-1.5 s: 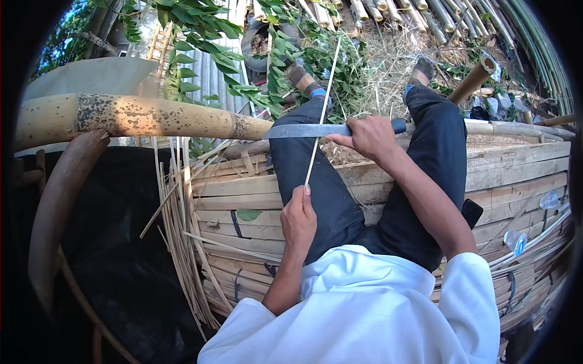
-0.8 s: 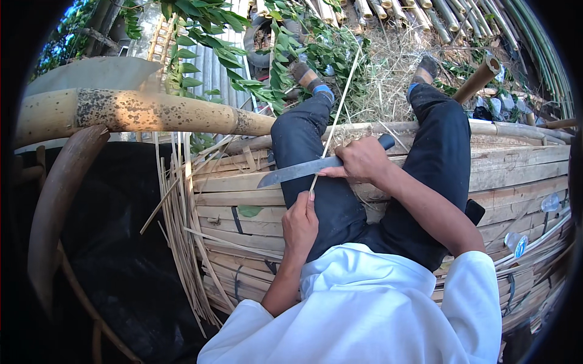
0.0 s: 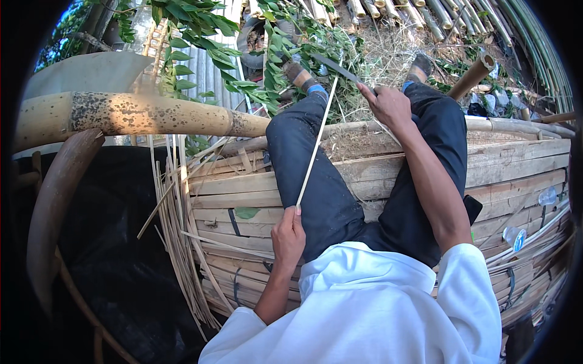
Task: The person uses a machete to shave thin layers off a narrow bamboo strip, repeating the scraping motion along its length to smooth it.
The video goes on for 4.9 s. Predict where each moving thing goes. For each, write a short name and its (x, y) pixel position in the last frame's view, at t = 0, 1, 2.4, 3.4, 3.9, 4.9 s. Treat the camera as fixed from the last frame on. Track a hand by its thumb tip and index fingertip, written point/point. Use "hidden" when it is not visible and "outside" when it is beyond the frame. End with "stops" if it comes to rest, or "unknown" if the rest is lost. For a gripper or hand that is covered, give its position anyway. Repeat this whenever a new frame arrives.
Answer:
machete with black handle: (357, 81) (311, 167) (363, 74) (360, 79) (352, 86) (332, 105)
narrow pale bamboo strip: (318, 144) (315, 128) (337, 137) (330, 146) (323, 125) (321, 126)
left hand: (299, 207)/(298, 209) (304, 183)/(312, 196) (320, 183)/(324, 201) (320, 170)/(324, 191) (311, 168)/(315, 187) (314, 167)/(320, 186)
right hand: (357, 87)/(379, 102) (315, 175)/(333, 158) (370, 74)/(358, 95) (366, 76)/(358, 104) (357, 83)/(355, 112) (338, 106)/(346, 134)

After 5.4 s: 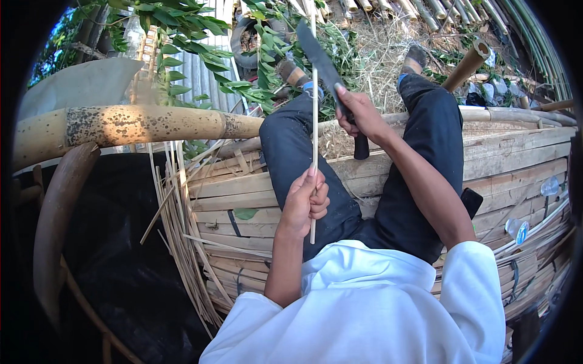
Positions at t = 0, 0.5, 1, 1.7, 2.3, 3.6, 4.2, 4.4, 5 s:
machete with black handle: (335, 84) (332, 91) (314, 118) (309, 134) (325, 101) (333, 95) (313, 125) (311, 131) (319, 114)
narrow pale bamboo strip: (315, 123) (315, 117) (310, 114) (307, 116) (322, 114) (320, 108) (312, 104) stops
left hand: (312, 165)/(317, 183) (307, 159)/(314, 177) (306, 158)/(313, 176) (306, 155)/(314, 171) (318, 155)/(326, 171) (306, 164)/(314, 183) (304, 159)/(311, 178) unknown
right hand: (341, 83)/(342, 115) (339, 90)/(342, 120) (323, 116)/(334, 143) (316, 132)/(331, 157) (317, 116)/(321, 133) (338, 92)/(338, 119) (323, 117)/(331, 144) (322, 122)/(331, 148) (320, 121)/(329, 147)

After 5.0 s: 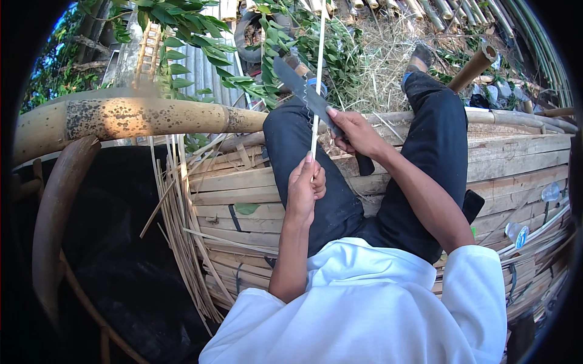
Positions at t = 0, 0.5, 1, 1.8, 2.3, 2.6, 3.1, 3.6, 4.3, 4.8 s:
machete with black handle: (323, 110) (326, 106) (319, 115) (312, 139) (342, 91) (326, 104) (326, 111) (328, 112) (321, 126) (321, 125)
narrow pale bamboo strip: (318, 96) (324, 93) (320, 92) (311, 91) (335, 101) (320, 97) (318, 96) (320, 98) (318, 102) (319, 103)
left hand: (307, 152)/(315, 170) (311, 150)/(318, 169) (310, 149)/(318, 168) (312, 145)/(320, 164) (335, 154)/(349, 163) (309, 120)/(324, 121) (315, 88)/(321, 93) (318, 87)/(322, 93) (316, 89)/(319, 96) (316, 92)/(320, 97)
right hand: (325, 117)/(333, 143) (329, 111)/(333, 138) (324, 120)/(332, 148) (325, 121)/(331, 148) (332, 104)/(337, 119) (322, 120)/(336, 134) (331, 105)/(334, 130) (330, 113)/(337, 135) (325, 116)/(331, 139) (323, 117)/(332, 139)

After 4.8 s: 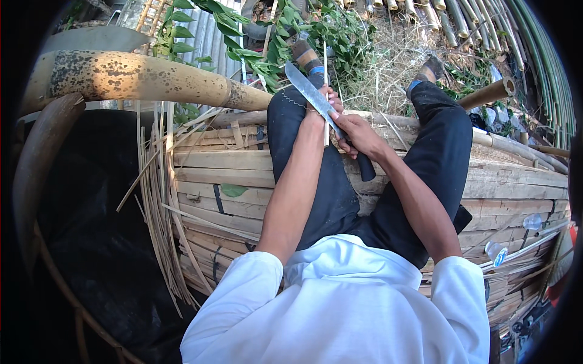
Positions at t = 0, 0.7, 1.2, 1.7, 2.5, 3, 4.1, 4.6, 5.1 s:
machete with black handle: (329, 116) (331, 115) (331, 113) (332, 118) (331, 129) (332, 131) (339, 130) (340, 130) (379, 97)
right hand: (334, 108)/(338, 133) (334, 107)/(337, 131) (334, 105)/(333, 128) (334, 110)/(340, 134) (333, 121)/(343, 146) (336, 122)/(345, 148) (343, 119)/(350, 146) (344, 121)/(352, 149) (377, 94)/(367, 111)

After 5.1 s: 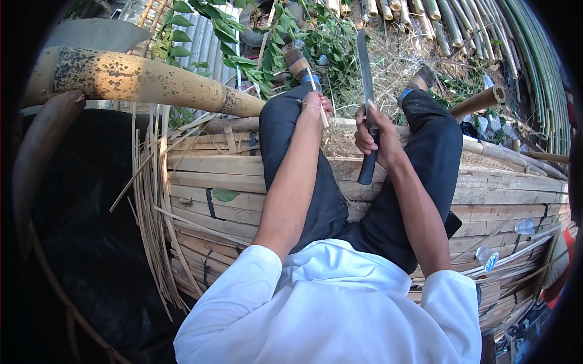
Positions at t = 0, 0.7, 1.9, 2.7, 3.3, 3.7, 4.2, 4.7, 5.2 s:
machete with black handle: (370, 106) (323, 145) (344, 110) (327, 122) (359, 116) (369, 118) (382, 122) (330, 144) (344, 152)
narrow pale bamboo strip: (318, 97) (266, 5) (290, 105) (197, 173) (255, 127) (255, 116) (268, 137) (318, 129) (347, 123)
left hand: (318, 86)/(320, 90) (269, 8)/(257, 20) (296, 178)/(278, 184) (239, 192)/(231, 203) (292, 176)/(269, 185) (289, 169)/(267, 178) (273, 160)/(282, 157) (314, 155)/(323, 160) (331, 159)/(337, 173)
right hand: (369, 103)/(358, 120) (331, 149)/(337, 150) (342, 121)/(350, 123) (326, 140)/(337, 132) (348, 134)/(362, 131) (360, 134)/(371, 132) (371, 134)/(371, 108) (356, 148)/(357, 132) (366, 145)/(365, 129)

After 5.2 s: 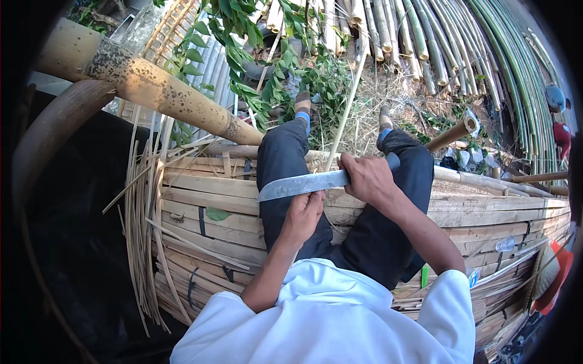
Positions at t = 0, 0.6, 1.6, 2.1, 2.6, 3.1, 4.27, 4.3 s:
machete with black handle: (330, 179) (366, 135) (317, 187) (352, 141) (324, 181) (355, 141) (365, 121) (361, 128)
narrow pale bamboo strip: (333, 153) (331, 163) (332, 149) (342, 152) (339, 141) stops
left hand: (319, 183)/(323, 196) (321, 186)/(331, 191) (311, 196)/(318, 206) (307, 206)/(310, 221) (310, 198)/(313, 212) (310, 203)/(313, 219) (308, 210)/(311, 225) (308, 210)/(312, 224)
right hand: (349, 174)/(349, 160) (342, 154)/(336, 162) (322, 195)/(342, 182) (343, 157)/(369, 156) (324, 189)/(351, 178) (353, 149)/(375, 152) (364, 128)/(384, 134) (360, 135)/(379, 139)

